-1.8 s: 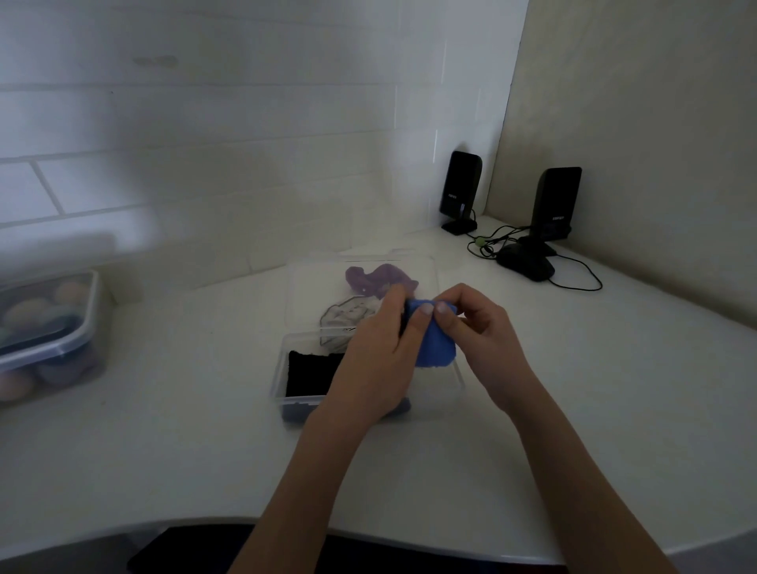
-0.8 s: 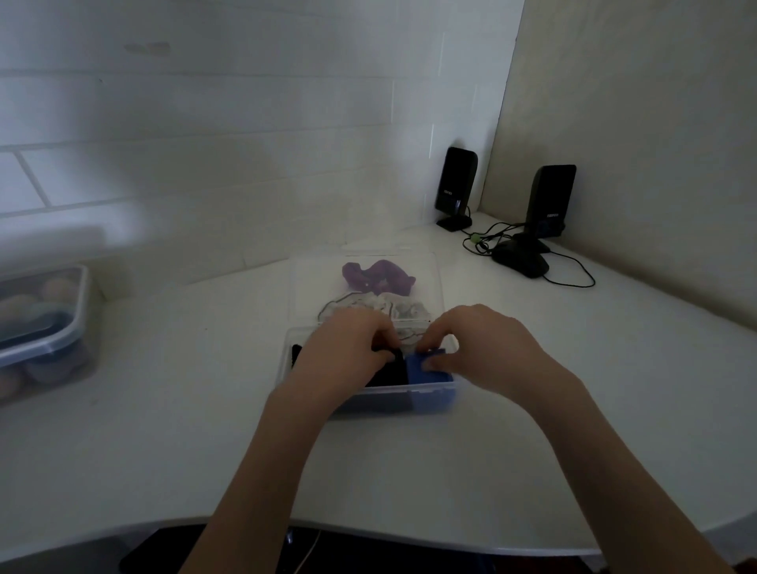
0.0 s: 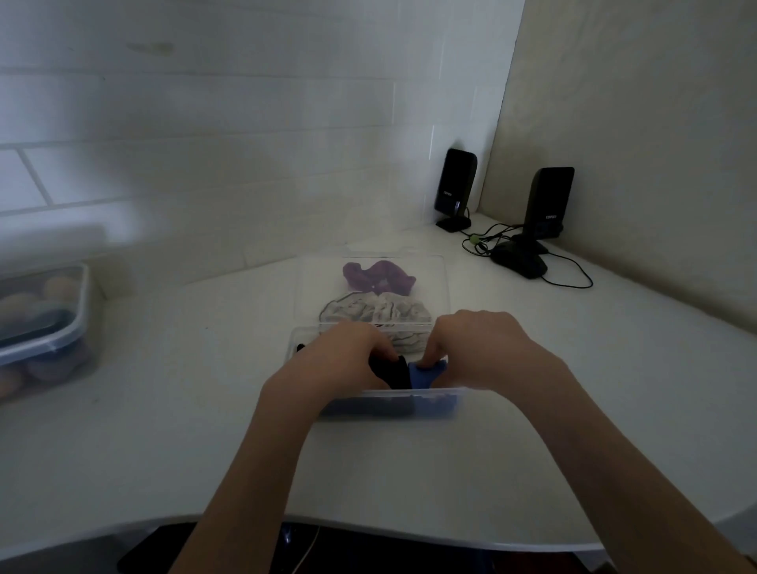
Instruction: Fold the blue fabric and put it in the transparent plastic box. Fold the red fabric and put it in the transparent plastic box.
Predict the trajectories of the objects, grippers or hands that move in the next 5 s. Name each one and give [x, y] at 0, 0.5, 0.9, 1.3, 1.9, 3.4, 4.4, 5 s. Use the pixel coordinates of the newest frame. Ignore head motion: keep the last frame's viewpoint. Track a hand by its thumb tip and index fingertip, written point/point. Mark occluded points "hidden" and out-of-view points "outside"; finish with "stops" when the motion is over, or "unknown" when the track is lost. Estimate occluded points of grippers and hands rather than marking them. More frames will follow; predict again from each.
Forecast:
red fabric: [378, 277] [378, 277] [378, 277] [378, 277] [397, 285] [388, 305] [355, 321] [345, 362]
left hand: [390, 383]/[404, 360] [395, 379]/[405, 362] [385, 353]/[389, 330] [289, 275]/[289, 281] [308, 287]/[300, 290] [393, 322]/[388, 273] [343, 328]/[340, 289] [324, 360]/[336, 353]
right hand: [422, 369]/[417, 361] [418, 395]/[416, 368] [433, 377]/[413, 355] [459, 288]/[445, 268] [412, 295]/[415, 296] [383, 321]/[386, 286] [365, 315]/[377, 302] [341, 364]/[344, 358]

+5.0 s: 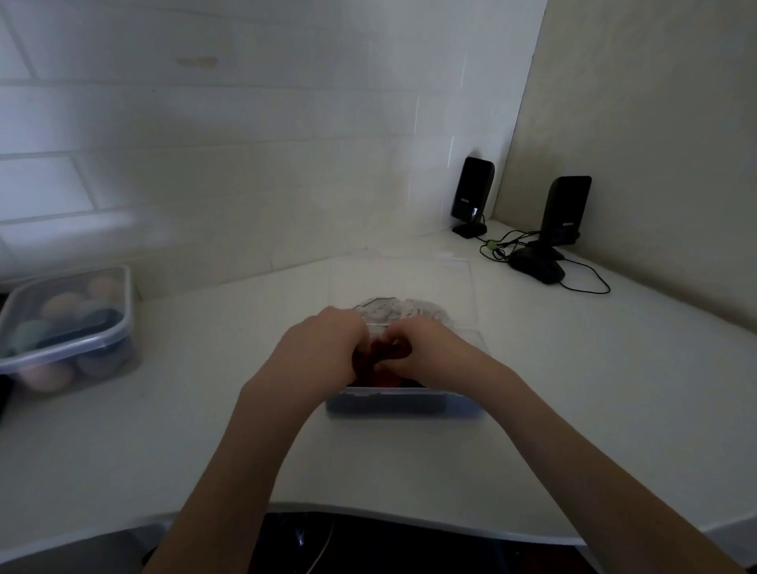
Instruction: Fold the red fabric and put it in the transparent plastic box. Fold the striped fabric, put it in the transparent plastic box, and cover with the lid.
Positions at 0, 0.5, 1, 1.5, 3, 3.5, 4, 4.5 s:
red fabric: [381, 361] [373, 360] [372, 364] [375, 363] [413, 381] stops
striped fabric: [400, 312] [400, 312] [400, 312] [400, 312] [476, 291] [502, 341] [475, 332] [430, 310]
transparent plastic box with hinged lid: [405, 383] [405, 383] [405, 383] [405, 383] [406, 377] [442, 400] stops
left hand: [361, 359]/[370, 352] [364, 364]/[352, 345] [379, 365]/[368, 348] [372, 361]/[363, 350] [343, 322]/[356, 306] [411, 310]/[406, 283] [428, 314]/[452, 293] [328, 253]/[360, 232]
right hand: [375, 363]/[377, 357] [370, 368]/[361, 342] [371, 379]/[370, 332] [366, 369]/[367, 345] [492, 295]/[489, 317] [501, 245]/[486, 289] [510, 249]/[519, 293] [476, 284]/[501, 297]

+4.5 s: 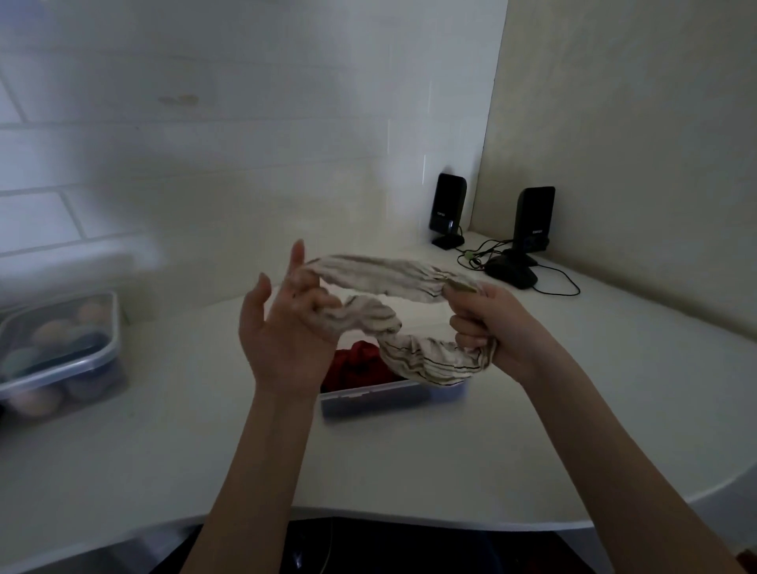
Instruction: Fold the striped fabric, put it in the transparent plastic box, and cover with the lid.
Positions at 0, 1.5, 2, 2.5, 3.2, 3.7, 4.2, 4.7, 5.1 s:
striped fabric: [400, 317] [404, 336] [404, 348] [418, 345] [424, 341] [411, 338] [419, 352] [421, 358] [423, 359]
left hand: [300, 269]/[331, 249] [363, 282]/[375, 238] [398, 323]/[383, 247] [398, 324]/[393, 277] [383, 333]/[397, 297] [377, 315]/[390, 307] [398, 351]/[407, 336] [409, 369]/[414, 344] [404, 374]/[412, 356]
right hand: [442, 291]/[462, 301] [409, 314]/[402, 310] [393, 351]/[393, 320] [424, 307]/[415, 316] [444, 286]/[450, 278] [430, 312]/[418, 310] [426, 343]/[418, 333] [437, 360]/[427, 334] [440, 360]/[412, 323]

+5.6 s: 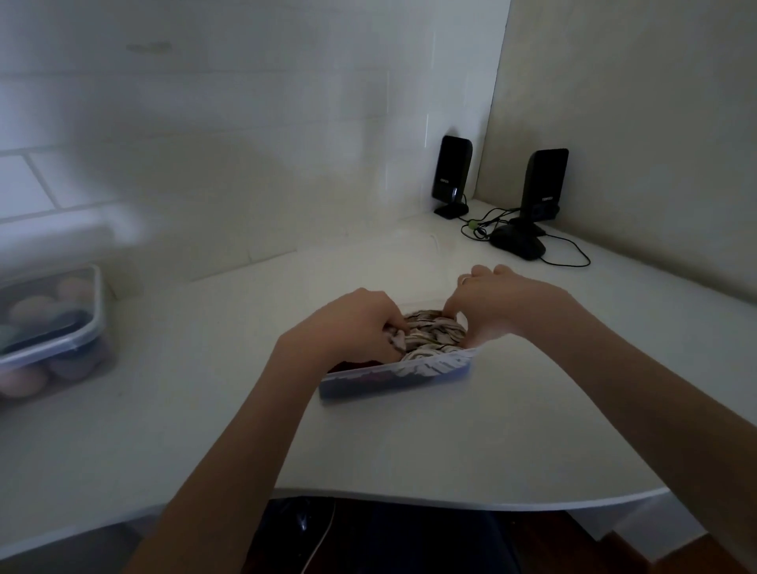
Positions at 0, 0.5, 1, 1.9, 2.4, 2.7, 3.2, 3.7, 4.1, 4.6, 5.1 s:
red fabric: [355, 369] [355, 369] [355, 369] [355, 369] [355, 369] [355, 369] [355, 369] [355, 358] [354, 348] [344, 345] [344, 345]
striped fabric: [426, 338] [425, 344] [429, 345] [416, 355] [425, 351] [426, 353] [425, 353] [413, 359] [406, 351] [415, 340] [415, 340]
left hand: [398, 347]/[411, 331] [402, 344]/[406, 331] [399, 347]/[401, 336] [389, 350]/[390, 343] [389, 352]/[394, 350] [385, 354]/[393, 350] [390, 353]/[395, 344] [344, 359]/[363, 331] [345, 341]/[362, 325] [331, 299]/[337, 287] [323, 295]/[326, 294]
right hand: [452, 342]/[447, 318] [459, 325]/[445, 320] [436, 334]/[417, 304] [421, 346]/[421, 333] [437, 349]/[417, 320] [459, 333]/[433, 322] [459, 353]/[427, 324] [394, 352]/[381, 328] [391, 339]/[378, 332] [391, 309]/[390, 308] [451, 291]/[442, 269]

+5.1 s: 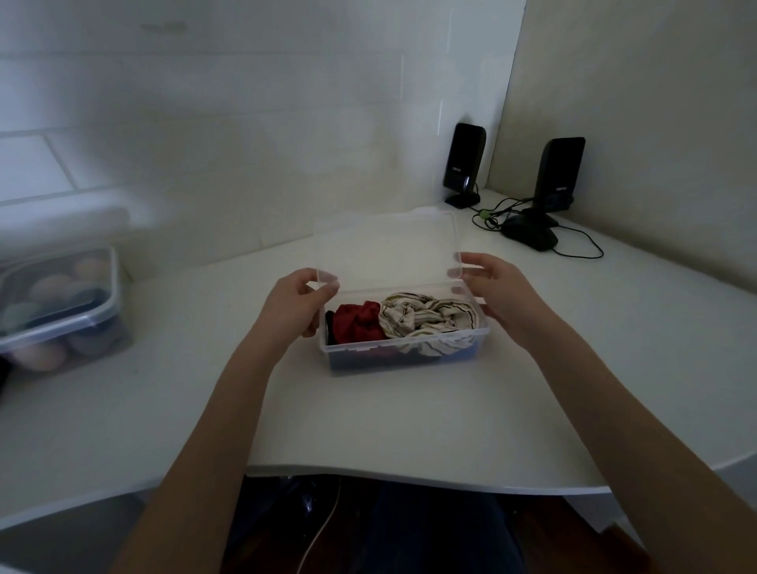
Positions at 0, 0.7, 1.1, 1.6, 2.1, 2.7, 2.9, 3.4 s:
transparent plastic box with hinged lid: [403, 331] [409, 330] [408, 330] [407, 336] [407, 319] [396, 303] [379, 293] [267, 265]
left hand: [334, 280]/[337, 280] [326, 268]/[341, 286] [348, 299]/[348, 271] [367, 348]/[373, 285] [377, 341]/[367, 288] [371, 322]/[367, 284] [365, 309]/[377, 285] [252, 290]/[271, 269]
right hand: [461, 279]/[453, 257] [462, 264]/[452, 276] [455, 299]/[448, 277] [445, 324]/[441, 264] [440, 345]/[445, 281] [437, 308]/[427, 282] [422, 303]/[397, 281] [322, 274]/[294, 254]

